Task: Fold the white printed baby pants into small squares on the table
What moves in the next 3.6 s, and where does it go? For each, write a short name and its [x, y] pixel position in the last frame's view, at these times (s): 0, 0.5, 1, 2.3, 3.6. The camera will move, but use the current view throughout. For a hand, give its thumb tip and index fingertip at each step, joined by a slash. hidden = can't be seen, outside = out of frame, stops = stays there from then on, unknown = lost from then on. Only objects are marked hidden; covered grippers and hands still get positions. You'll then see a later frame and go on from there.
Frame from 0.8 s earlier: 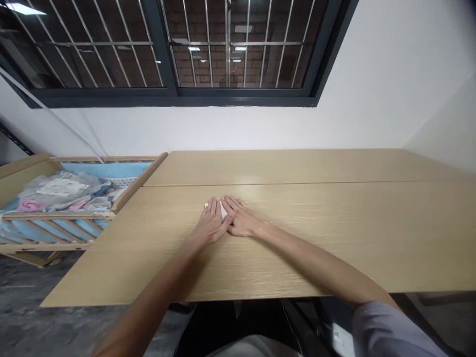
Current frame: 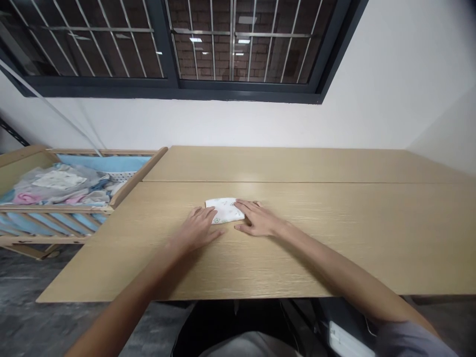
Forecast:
white printed baby pants: [224, 210] [227, 203] [228, 215] [227, 214] [173, 348]
left hand: [222, 230]/[219, 213] [215, 203]/[216, 200] [218, 219]/[214, 219] [238, 240]/[227, 227] outside
right hand: [236, 226]/[233, 203] [236, 191]/[234, 184] [224, 203]/[224, 195] [225, 200]/[218, 187] outside/[183, 352]

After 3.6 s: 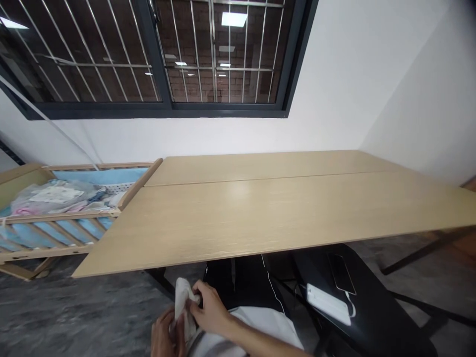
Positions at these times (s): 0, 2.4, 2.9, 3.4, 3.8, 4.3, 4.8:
white printed baby pants: [184, 300] [182, 285] [155, 323] [140, 284] [182, 216] [217, 217] [218, 214]
left hand: [181, 321]/[177, 312] [177, 287]/[182, 288] [133, 314]/[142, 318] unknown
right hand: [191, 310]/[192, 303] [179, 285]/[180, 284] [169, 338]/[168, 299] [170, 274]/[165, 269] [214, 192]/[215, 188] [235, 177]/[235, 177] [235, 184]/[235, 184]

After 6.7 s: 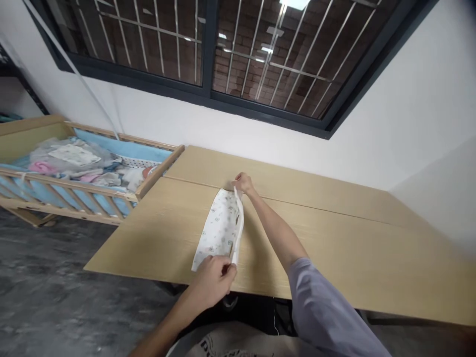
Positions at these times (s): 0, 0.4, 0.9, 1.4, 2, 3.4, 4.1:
white printed baby pants: [222, 228] [216, 237] [217, 232] stops
left hand: [234, 265]/[229, 284] [195, 269]/[195, 285] [207, 268]/[207, 258] [212, 298]/[216, 276] [213, 299]/[219, 273] [237, 252]/[241, 245] [236, 289]/[242, 269]
right hand: [234, 184]/[236, 181] [217, 191]/[217, 188] [198, 214]/[194, 200] [198, 274]/[184, 255] [211, 223]/[202, 210] [243, 203]/[237, 193] [251, 297]/[249, 267]

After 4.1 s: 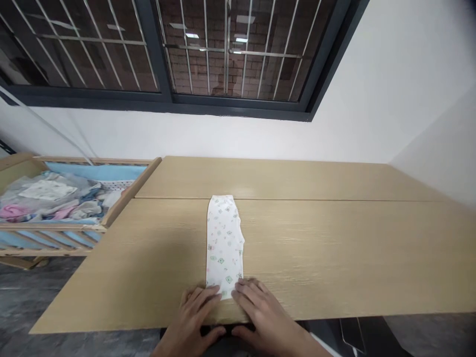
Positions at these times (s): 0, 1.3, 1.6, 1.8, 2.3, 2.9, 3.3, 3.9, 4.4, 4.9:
white printed baby pants: [225, 246] [229, 256] [228, 242] [226, 234] [225, 226] [223, 223] [223, 223] [223, 223] [223, 223] [226, 227]
left hand: [218, 323]/[222, 299] [204, 316]/[218, 305] [206, 261]/[216, 253] [211, 226]/[217, 222] [212, 205]/[217, 205] [236, 264]/[223, 246] [231, 263]/[220, 248] [230, 263]/[220, 246] [221, 254]/[221, 246] [212, 245]/[216, 244]
right hand: [234, 333]/[230, 294] [243, 308]/[233, 302] [243, 260]/[235, 250] [238, 224]/[232, 222] [232, 205]/[228, 204] [215, 242]/[204, 226] [214, 250]/[202, 236] [218, 220]/[209, 208] [233, 236]/[230, 229] [238, 242]/[233, 237]

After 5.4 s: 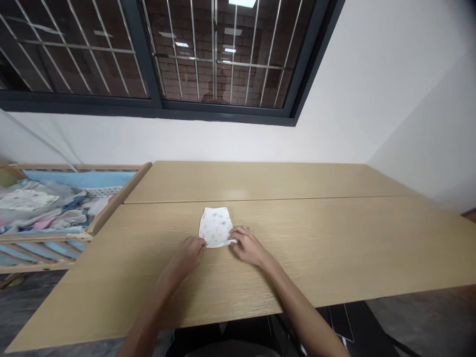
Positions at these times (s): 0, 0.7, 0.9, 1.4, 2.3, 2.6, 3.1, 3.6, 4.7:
white printed baby pants: [216, 227] [217, 216] [216, 216] [216, 214] [216, 214] [216, 214] [216, 214] [219, 213] [217, 223]
left hand: [203, 247]/[207, 250] [204, 208]/[207, 209] [204, 208]/[207, 210] [225, 220]/[217, 204] [216, 223]/[209, 209] [220, 229]/[217, 214] [214, 226]/[218, 216] [212, 214]/[211, 206] [241, 255]/[228, 241]
right hand: [233, 244]/[227, 242] [228, 206]/[228, 204] [228, 207]/[229, 205] [217, 219]/[216, 204] [223, 218]/[227, 205] [223, 222]/[224, 208] [229, 224]/[224, 210] [225, 204]/[223, 194] [213, 241]/[201, 229]

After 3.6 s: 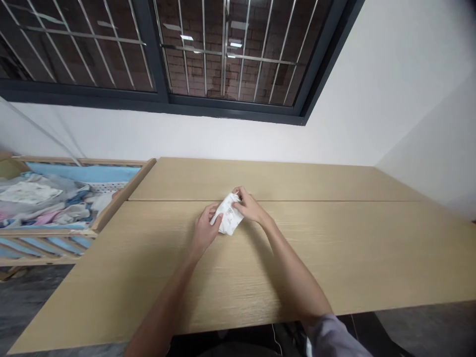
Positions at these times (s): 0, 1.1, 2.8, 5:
white printed baby pants: [228, 213] [226, 223] [230, 225] [191, 297]
left hand: [221, 214]/[219, 205] [248, 257]/[235, 242] [223, 222]/[218, 223] [139, 241]/[131, 240]
right hand: [234, 204]/[232, 194] [222, 242]/[209, 229] [232, 218]/[232, 213] [239, 245]/[240, 233]

